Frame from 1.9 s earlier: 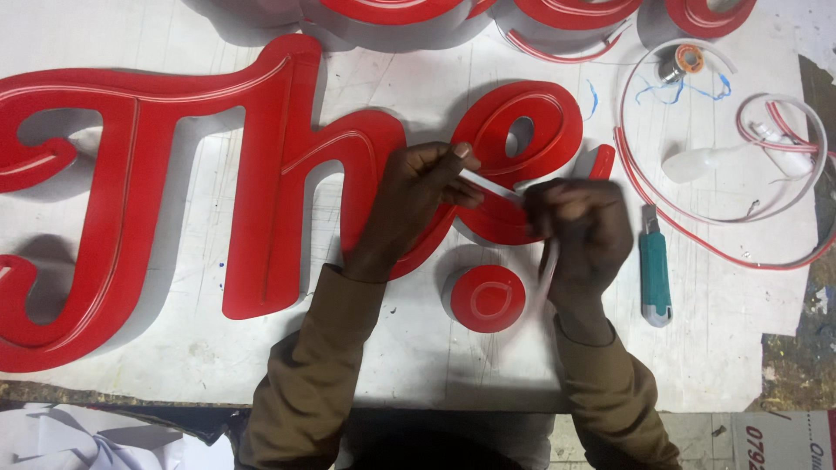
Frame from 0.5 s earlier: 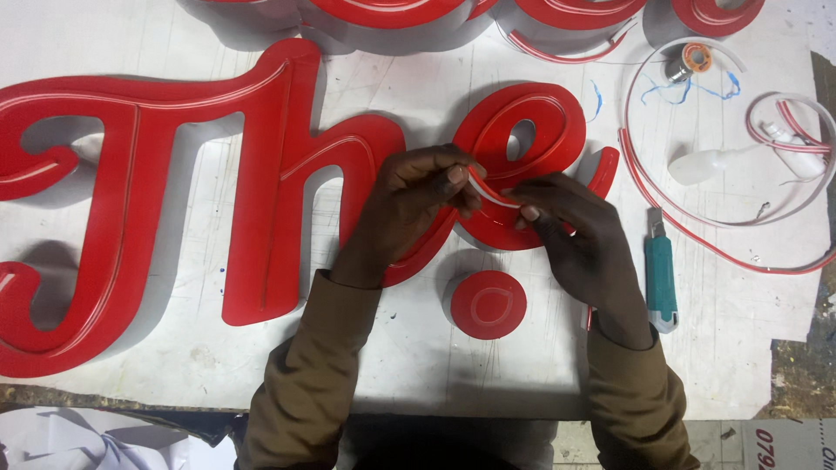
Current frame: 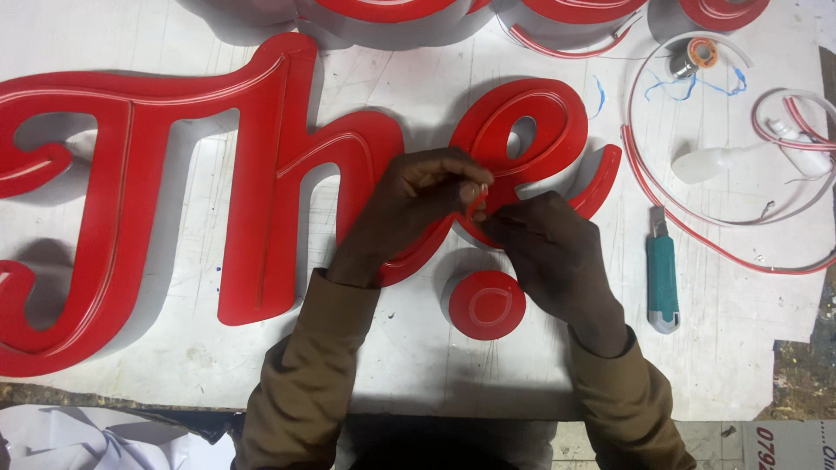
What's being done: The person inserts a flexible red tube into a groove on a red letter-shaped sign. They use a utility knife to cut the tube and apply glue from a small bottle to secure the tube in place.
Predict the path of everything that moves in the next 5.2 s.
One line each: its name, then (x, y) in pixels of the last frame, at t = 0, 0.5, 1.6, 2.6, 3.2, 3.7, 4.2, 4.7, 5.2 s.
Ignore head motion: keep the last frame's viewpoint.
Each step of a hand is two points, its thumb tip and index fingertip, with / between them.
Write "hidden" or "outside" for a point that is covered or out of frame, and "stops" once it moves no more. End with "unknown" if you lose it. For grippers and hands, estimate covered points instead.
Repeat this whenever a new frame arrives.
short red and white flexible tube: (486, 213) (535, 223) (491, 216) (483, 211) (481, 216) (478, 211) (477, 212) (481, 215) (490, 221)
left hand: (481, 187)/(497, 178) (490, 221)/(505, 212) (458, 184)/(468, 190) (454, 188)/(467, 193) (456, 190)/(473, 196) (460, 189)/(472, 195) (465, 190)/(471, 199) (468, 191)/(472, 197) (463, 191)/(464, 200)
right hand: (497, 227)/(487, 225) (513, 232)/(499, 228) (504, 230)/(492, 217) (493, 235)/(481, 211) (488, 225)/(478, 208) (493, 219)/(480, 206) (488, 217)/(476, 204) (486, 213)/(476, 208) (510, 242)/(496, 220)

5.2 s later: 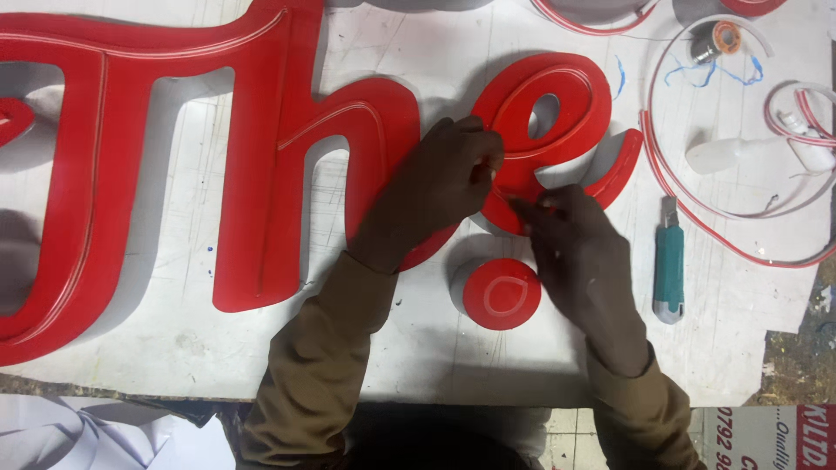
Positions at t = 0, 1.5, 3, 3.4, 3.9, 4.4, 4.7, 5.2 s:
short red and white flexible tube: (515, 204) (538, 205) (575, 206) (562, 206) (562, 207) (574, 206) (583, 205) (600, 192)
left hand: (487, 171)/(488, 180) (497, 181)/(493, 173) (526, 199)/(541, 208) (507, 217)/(532, 209) (503, 222)/(534, 209) (530, 234)/(560, 228) (570, 210)/(574, 213) (575, 201)/(584, 212)
right hand: (534, 227)/(519, 204) (576, 207)/(542, 202) (621, 204)/(596, 195) (610, 187)/(589, 193) (608, 195)/(593, 202) (609, 193)/(592, 204) (610, 197)/(592, 208) (655, 187)/(643, 181)

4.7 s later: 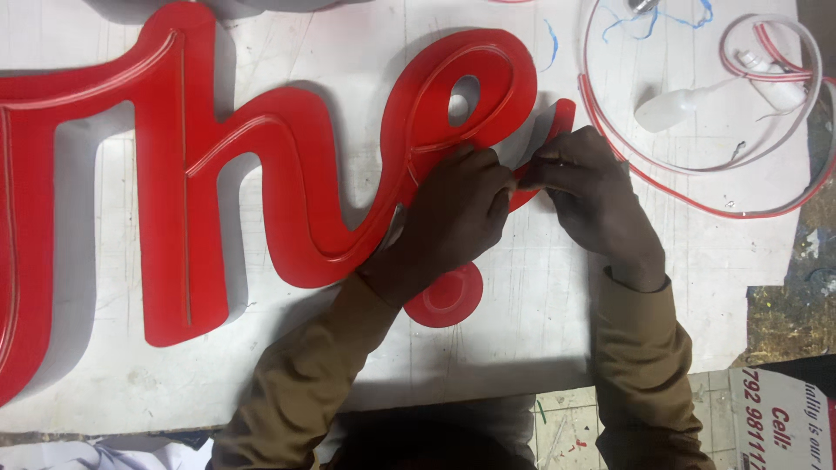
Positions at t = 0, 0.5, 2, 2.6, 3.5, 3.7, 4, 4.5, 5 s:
short red and white flexible tube: (515, 187) (527, 172) (531, 173) (540, 162) (543, 164) (543, 161) (543, 159) (543, 157) (557, 138)
left hand: (502, 194)/(509, 197) (500, 185)/(511, 195) (520, 190)/(521, 197) (533, 168)/(532, 178) (534, 168)/(534, 180) (534, 169)/(533, 178) (535, 169)/(536, 169) (536, 167)/(542, 163) (553, 133)/(547, 156)
right hand: (541, 174)/(522, 189) (586, 158)/(570, 153) (562, 146)/(552, 149) (572, 129)/(584, 103) (562, 117)/(580, 88) (562, 118)/(579, 88) (559, 117)/(575, 89) (555, 115)/(570, 90) (560, 114)/(577, 88)

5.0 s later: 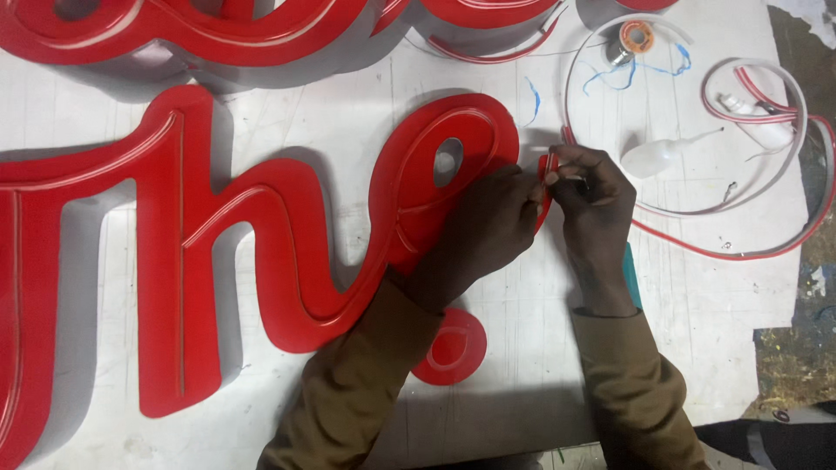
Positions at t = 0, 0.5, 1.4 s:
left hand: (535, 192)/(532, 214) (536, 195)/(519, 222) (534, 200)/(535, 192)
right hand: (543, 171)/(558, 147) (555, 167)/(555, 153) (550, 161)/(539, 152)

